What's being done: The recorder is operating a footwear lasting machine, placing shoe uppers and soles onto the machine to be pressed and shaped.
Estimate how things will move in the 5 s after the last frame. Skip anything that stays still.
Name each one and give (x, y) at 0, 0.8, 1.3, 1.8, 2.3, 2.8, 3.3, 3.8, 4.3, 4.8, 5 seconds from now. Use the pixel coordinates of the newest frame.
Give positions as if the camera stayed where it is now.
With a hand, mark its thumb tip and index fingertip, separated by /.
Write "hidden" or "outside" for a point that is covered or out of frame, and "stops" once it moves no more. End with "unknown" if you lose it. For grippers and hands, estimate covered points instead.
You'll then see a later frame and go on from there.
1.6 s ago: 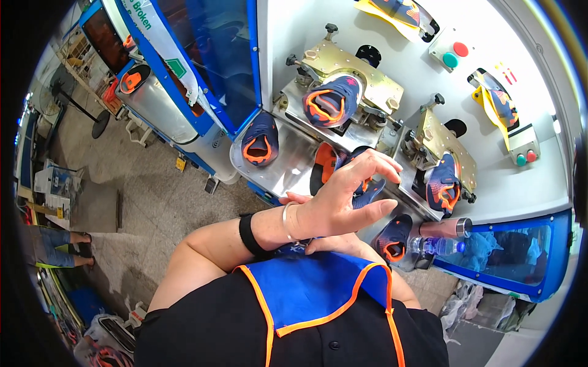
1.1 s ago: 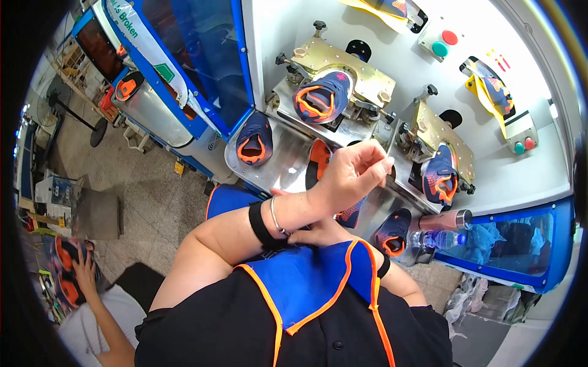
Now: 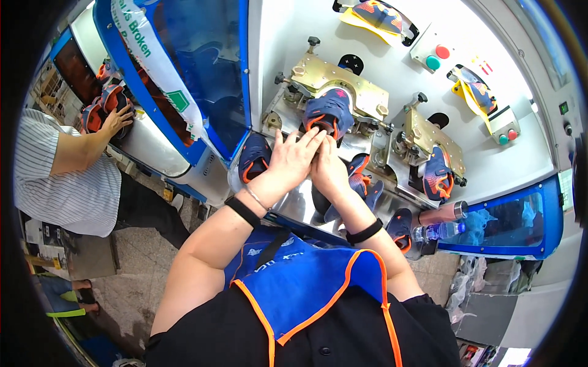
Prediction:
navy and orange shoe upper: (329, 112) (329, 114) (329, 114) (329, 114) (330, 114) (329, 113) (329, 114) (329, 113) (331, 114) (258, 158) (256, 156)
left hand: (311, 157)/(322, 129) (319, 155)/(324, 133) (319, 157)/(325, 134) (319, 157)/(324, 135) (318, 157)/(323, 135) (316, 158)/(323, 134) (316, 158)/(323, 134) (317, 157)/(323, 134) (285, 181)/(286, 160) (246, 193)/(237, 173) (253, 194)/(247, 164)
right hand: (315, 155)/(324, 133) (323, 159)/(328, 137) (323, 161)/(329, 137) (322, 161)/(329, 138) (320, 160)/(328, 137) (320, 160)/(328, 137) (320, 161)/(327, 137) (319, 159)/(328, 137) (334, 140)/(339, 130) (270, 189)/(268, 178) (264, 187)/(261, 175)

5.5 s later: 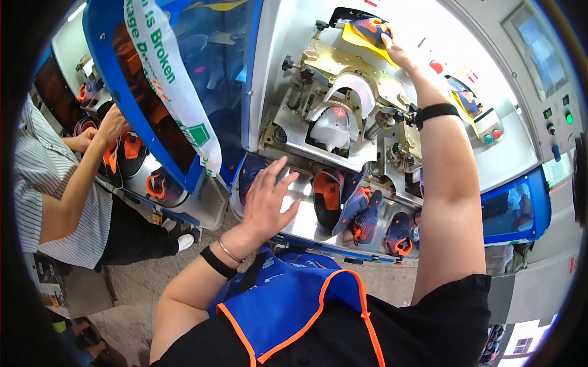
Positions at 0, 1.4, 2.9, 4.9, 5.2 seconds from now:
navy and orange shoe upper: (371, 31) (335, 126) (330, 135) stops
navy and orange shoe upper: (367, 220) (367, 220) (370, 219) (374, 31) (381, 35)
left hand: (295, 201)/(295, 174) (311, 131)/(325, 138) (302, 139)/(311, 150) (310, 145)/(320, 154) (305, 145)/(316, 153)
right hand: (381, 30)/(388, 24) (328, 152)/(329, 129) (351, 237)/(357, 235) (374, 33)/(385, 28) (390, 88)/(402, 85)

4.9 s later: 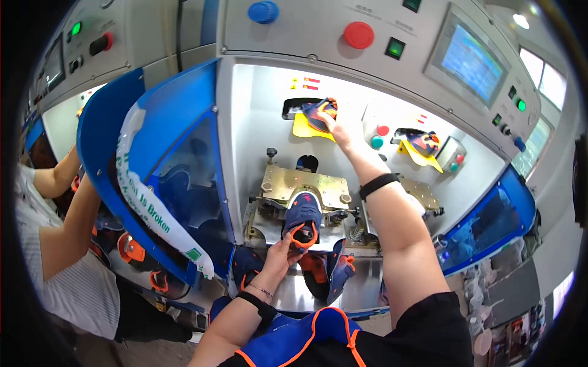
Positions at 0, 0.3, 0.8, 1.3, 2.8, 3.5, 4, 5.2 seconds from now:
navy and orange shoe upper: (408, 227) (408, 227) (407, 227) (422, 220) (397, 281) stops
navy and orange shoe upper: (423, 142) (423, 142) (423, 142) (423, 142) (419, 149) (416, 224) (414, 219) (414, 218)
left hand: (287, 232)/(299, 237) (283, 234)/(295, 237) (275, 233)/(286, 238) (317, 268)/(324, 282) (340, 314)/(336, 320) (401, 237)/(403, 239) (400, 229)/(399, 235) (395, 234)/(394, 240)
right hand: (320, 116)/(329, 107) (346, 162)/(357, 155) (419, 225)/(420, 230) (430, 233)/(429, 235) (427, 153)/(427, 152) (414, 245)/(418, 237) (405, 228)/(405, 222) (402, 232)/(401, 226)

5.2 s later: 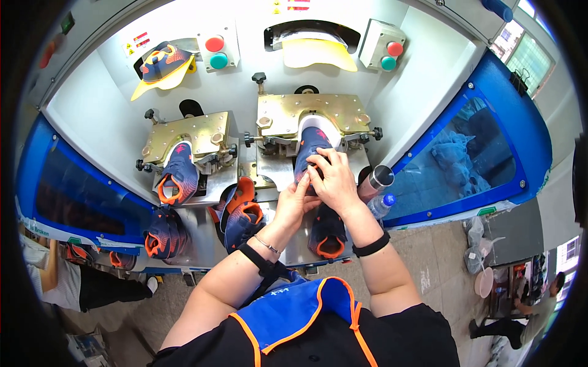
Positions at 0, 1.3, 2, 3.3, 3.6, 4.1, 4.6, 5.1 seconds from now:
navy and orange shoe upper: (314, 151) (316, 164) stops
navy and orange shoe upper: (242, 225) (251, 228) (308, 114) (319, 38) stops
navy and orange shoe upper: (239, 195) (239, 195) (239, 195) (239, 195) (236, 206) (253, 201) (271, 250) (288, 223)
navy and orange shoe upper: (217, 217) (217, 217) (217, 217) (217, 217) (217, 217) (217, 217) (221, 250) (248, 232)
left hand: (305, 173)/(313, 179) (223, 233)/(224, 221) (226, 186)/(255, 186) (206, 217)/(219, 220) (189, 223)/(196, 225) (206, 235)/(211, 235) (214, 242)/(216, 238) (240, 244)/(232, 224)
right hand: (311, 170)/(312, 161) (270, 228)/(279, 222) (309, 170)/(322, 158) (361, 80)/(362, 71) (239, 213)/(245, 214) (262, 212)/(268, 209) (277, 240)/(276, 232) (291, 235)/(302, 228)

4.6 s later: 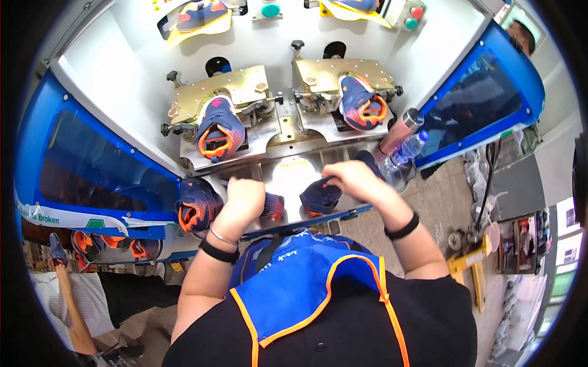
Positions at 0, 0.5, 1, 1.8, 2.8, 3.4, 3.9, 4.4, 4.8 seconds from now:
navy and orange shoe upper: (220, 129) (220, 129) (220, 129) (220, 129) (220, 129) (220, 129) (214, 133) (220, 149) (238, 185)
navy and orange shoe upper: (322, 195) (334, 166) (341, 162) (332, 171) (322, 179) stops
navy and orange shoe upper: (267, 206) (296, 180) (292, 177) (293, 176) (295, 186) (287, 184) (282, 192) stops
left hand: (257, 200)/(258, 195) (285, 198)/(276, 176) (300, 182)/(295, 168) (294, 213)/(291, 202) (293, 207)/(287, 202) (269, 218)/(263, 210) (271, 217)/(269, 210) (234, 189)/(244, 177) (233, 198)/(237, 180)
right hand: (328, 184)/(326, 176) (338, 179)/(348, 170) (342, 180)/(359, 168) (326, 201)/(327, 188) (304, 188)/(298, 184) (273, 207)/(265, 197) (233, 156)/(225, 139) (262, 176)/(254, 170) (280, 221)/(267, 214)

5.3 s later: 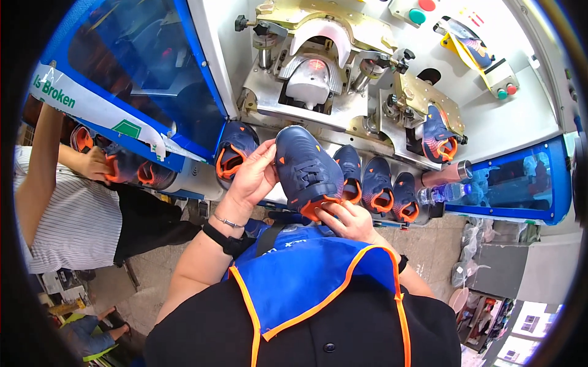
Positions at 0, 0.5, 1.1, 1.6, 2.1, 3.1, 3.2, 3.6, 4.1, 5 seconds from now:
navy and orange shoe upper: (308, 171) (265, 159) (223, 146) stops
navy and orange shoe upper: outside outside outside (342, 11) (307, 88) (305, 85) (306, 85) (307, 91) (303, 93) (309, 92)
navy and orange shoe upper: (347, 173) (347, 173) (347, 173) (347, 173) (347, 173) (347, 173) (347, 173) (344, 175) (358, 160) outside
left hand: (271, 146)/(282, 138) (283, 170)/(298, 166) (284, 192)/(289, 197) (295, 151)/(307, 159) (293, 101)/(309, 109) (284, 91)/(299, 104) (283, 91)/(297, 106) (283, 100)/(291, 117) (282, 107)/(290, 119) (290, 107)/(295, 120)
right hand: (332, 222)/(321, 210) (289, 203)/(283, 185) (265, 79)/(267, 54) (339, 45)/(350, 40) (304, 123)/(313, 113) (295, 119)/(305, 106) (297, 126)/(307, 106) (347, 195)/(359, 182) (364, 195)/(380, 182) (363, 28)/(381, 30)

